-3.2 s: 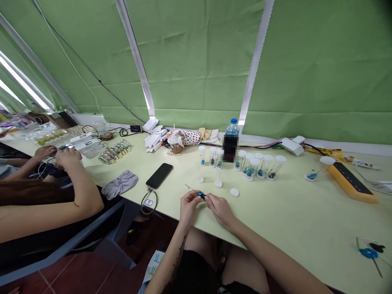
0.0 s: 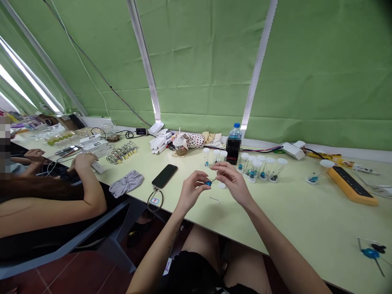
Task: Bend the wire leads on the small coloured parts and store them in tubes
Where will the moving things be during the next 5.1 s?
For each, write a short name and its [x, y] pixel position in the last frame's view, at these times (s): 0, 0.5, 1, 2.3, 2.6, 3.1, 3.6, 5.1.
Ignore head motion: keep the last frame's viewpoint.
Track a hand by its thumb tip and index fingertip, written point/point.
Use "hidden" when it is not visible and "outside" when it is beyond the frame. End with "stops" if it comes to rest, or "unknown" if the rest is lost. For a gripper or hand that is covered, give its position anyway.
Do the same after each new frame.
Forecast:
blue part with wire leads: [208, 183] [210, 185] [213, 163] [206, 171] [207, 173] [205, 175] hidden [203, 192]
clear plastic tube with white base: hidden hidden hidden [205, 180] [206, 182] [206, 183] [205, 182] [204, 188]
left hand: [211, 187]/[208, 177] [207, 185]/[205, 179] [211, 173]/[206, 166] [208, 177]/[199, 165] [209, 177]/[204, 169] [208, 177]/[205, 171] [208, 177]/[205, 170] [204, 183]/[205, 174]
right hand: [218, 176]/[212, 169] [219, 173]/[214, 177] [220, 152]/[214, 155] [207, 162]/[203, 168] [207, 163]/[206, 170] [207, 167]/[205, 174] [208, 168]/[207, 172] [199, 177]/[203, 182]

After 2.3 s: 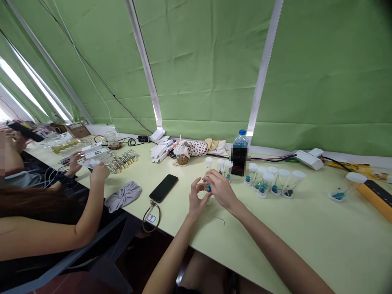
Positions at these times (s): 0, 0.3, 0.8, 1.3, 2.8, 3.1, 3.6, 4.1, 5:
blue part with wire leads: [208, 188] [209, 189] [207, 192] hidden [205, 212] [204, 213] [203, 211] [201, 205] [201, 207]
clear plastic tube with white base: [208, 195] [209, 198] [208, 200] [207, 200] [204, 211] [203, 208] [203, 204] [201, 200] [201, 201]
left hand: [211, 194]/[200, 180] [212, 194]/[206, 183] [210, 194]/[207, 187] [210, 194]/[207, 185] [206, 202]/[207, 191] [209, 210]/[208, 196] [204, 207]/[206, 198] [203, 210]/[204, 196] [205, 210]/[203, 202]
right hand: [208, 178]/[205, 184] [209, 177]/[208, 186] [209, 182]/[207, 190] [210, 183]/[209, 187] [200, 195]/[205, 200] [208, 201]/[206, 196] [221, 222]/[223, 222] [231, 220]/[230, 222] [227, 222]/[224, 223]

